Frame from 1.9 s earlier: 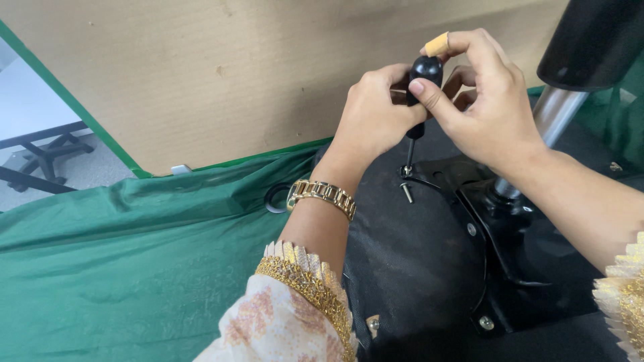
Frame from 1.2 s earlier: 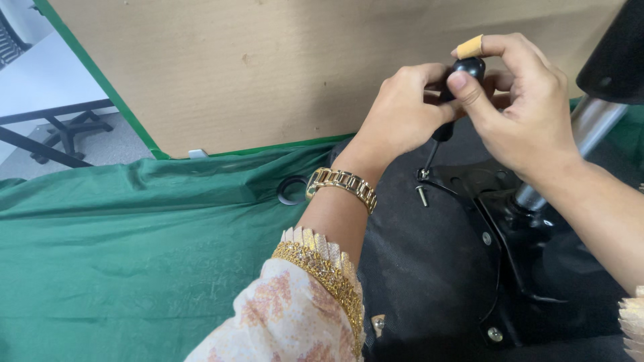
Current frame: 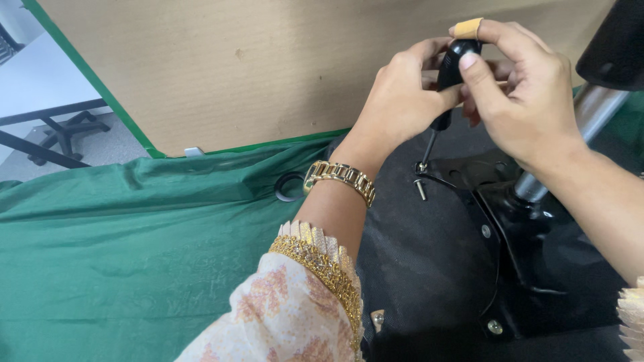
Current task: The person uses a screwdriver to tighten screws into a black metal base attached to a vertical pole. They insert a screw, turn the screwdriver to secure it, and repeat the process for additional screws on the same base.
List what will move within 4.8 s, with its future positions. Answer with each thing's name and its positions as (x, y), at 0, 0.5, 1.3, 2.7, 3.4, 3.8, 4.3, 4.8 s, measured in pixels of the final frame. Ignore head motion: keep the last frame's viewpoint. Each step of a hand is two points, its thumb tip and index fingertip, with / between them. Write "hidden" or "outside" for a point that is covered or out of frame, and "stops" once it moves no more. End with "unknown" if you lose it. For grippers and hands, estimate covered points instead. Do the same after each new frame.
left hand: (463, 93)/(450, 42) (466, 96)/(455, 40) (471, 102)/(455, 47) (461, 100)/(453, 41) (462, 90)/(450, 44) (463, 101)/(450, 46) (455, 97)/(444, 53) (452, 99)/(450, 70)
right hand: (465, 64)/(462, 39) (459, 64)/(465, 30) (461, 59)/(467, 41) (447, 64)/(464, 37) (466, 68)/(462, 49) (459, 65)/(461, 44) (448, 61)/(460, 37) (443, 66)/(459, 43)

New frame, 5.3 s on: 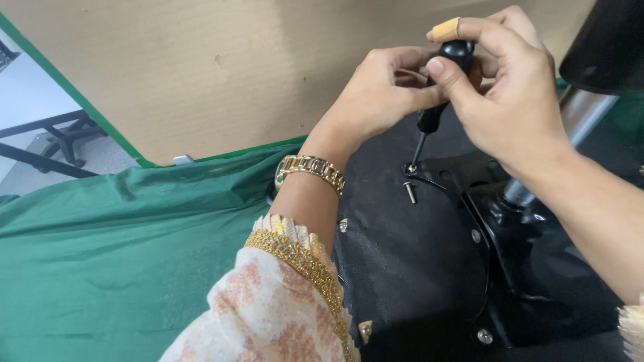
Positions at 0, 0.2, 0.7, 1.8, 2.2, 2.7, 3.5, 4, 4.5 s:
black-handled screwdriver: (440, 94) (439, 89) (428, 94) (428, 95) (423, 98) (426, 97) (420, 97) (423, 92) (417, 100)
silver screw: (412, 169) (419, 161) (421, 167) (418, 155) (412, 157) (411, 158) (405, 166) stops
left hand: (446, 91)/(442, 62) (441, 79)/(445, 49) (427, 94)/(427, 46) (431, 99)/(430, 75) (433, 98)/(433, 78) (418, 108)/(426, 73) (431, 103)/(420, 68) (434, 80)/(422, 54) (442, 99)/(422, 44)
right hand: (430, 63)/(436, 34) (444, 58)/(439, 29) (415, 71)/(437, 34) (429, 70)/(428, 36) (423, 71)/(426, 41) (415, 77)/(430, 45) (419, 74)/(418, 46) (431, 59)/(433, 32) (422, 68)/(417, 46)

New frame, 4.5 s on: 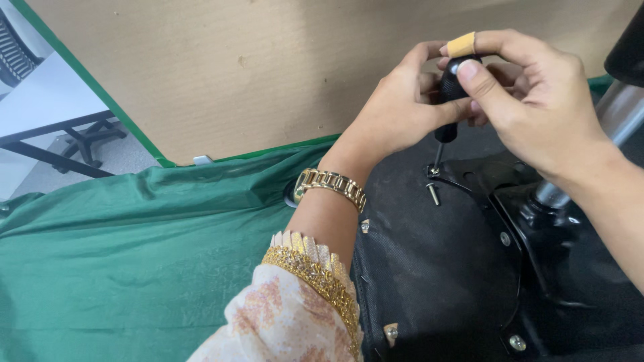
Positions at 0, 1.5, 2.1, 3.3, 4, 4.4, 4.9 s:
left hand: (476, 104)/(454, 48) (474, 99)/(466, 91) (476, 91)/(463, 61) (474, 102)/(466, 80) (475, 107)/(472, 85) (474, 101)/(465, 93) (473, 102)/(462, 89)
right hand: (462, 72)/(456, 49) (468, 71)/(458, 51) (471, 64)/(467, 41) (456, 76)/(463, 48) (453, 76)/(468, 52) (469, 72)/(455, 52) (456, 72)/(452, 50)

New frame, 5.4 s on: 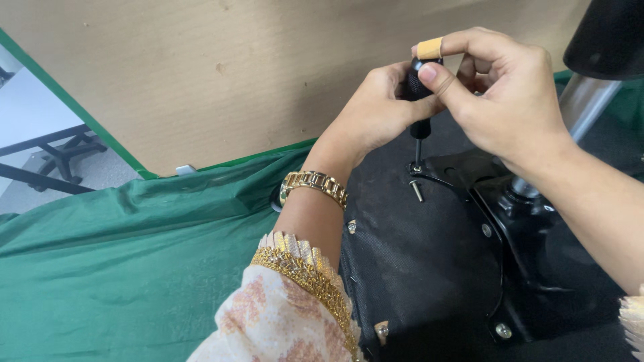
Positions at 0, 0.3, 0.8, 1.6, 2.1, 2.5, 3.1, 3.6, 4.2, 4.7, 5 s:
black-handled screwdriver: (422, 104) (420, 102) (425, 100) (431, 95) (432, 97) (432, 96) (431, 96) (430, 98) (426, 99) (432, 96) (424, 101)
right hand: (425, 71)/(426, 51) (427, 77)/(411, 49) (428, 77)/(429, 44) (433, 67)/(437, 40) (428, 61)/(435, 39) (435, 64)/(435, 39) (433, 62)/(433, 35) (440, 69)/(430, 39) (437, 66)/(421, 39) (427, 71)/(435, 36) (428, 72)/(415, 46)

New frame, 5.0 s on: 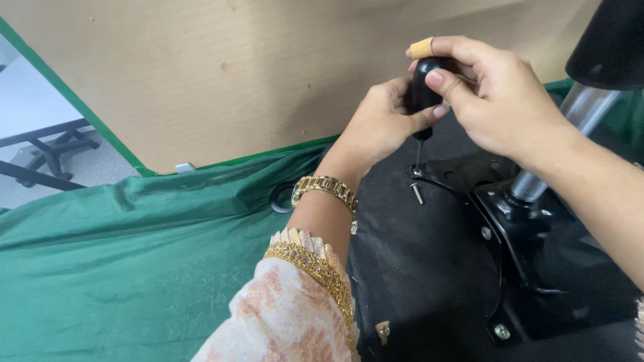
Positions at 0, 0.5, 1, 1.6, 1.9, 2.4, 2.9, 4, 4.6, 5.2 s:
black-handled screwdriver: (424, 106) (419, 100) (422, 100) (427, 100) (428, 93) (434, 92) (437, 91) (437, 96) (431, 95) (427, 92)
left hand: (448, 108)/(438, 95) (440, 110)/(418, 86) (440, 112)/(422, 84) (454, 114)/(438, 98) (450, 110)/(429, 84) (453, 109)/(448, 85) (456, 111)/(448, 94) (450, 117)/(445, 102) (446, 118)/(440, 109) (438, 121)/(435, 112)
right hand: (430, 77)/(416, 51) (414, 70)/(415, 42) (421, 73)/(417, 49) (431, 79)/(414, 40) (423, 70)/(439, 30) (436, 57)/(428, 49) (447, 61)/(432, 54) (443, 64)/(431, 22) (432, 65)/(427, 46) (416, 68)/(385, 37)

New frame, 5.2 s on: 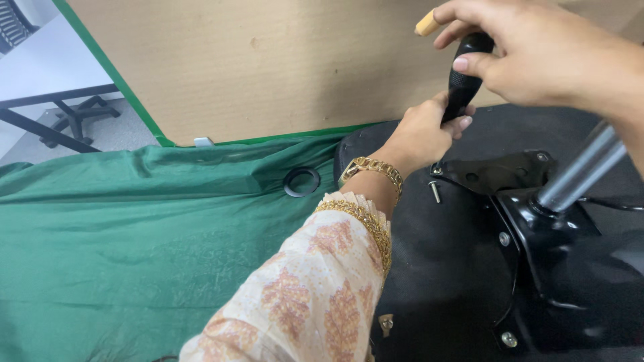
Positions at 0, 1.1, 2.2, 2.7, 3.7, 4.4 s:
black-handled screwdriver: (462, 88) (452, 90) (464, 93) (461, 92) (488, 93) (524, 283)
silver screw: (437, 170) (444, 170) (447, 167) (445, 167) (451, 169) hidden
left hand: (468, 121)/(465, 112) (461, 125)/(448, 102) (480, 102)/(467, 87) (468, 109)/(465, 92) (489, 119)/(477, 96) (448, 214)/(433, 179)
right hand: (455, 60)/(426, 25) (435, 65)/(460, 5) (476, 62)/(453, 15) (464, 72)/(465, 2) (476, 68)/(501, 9) (483, 278)/(491, 233)

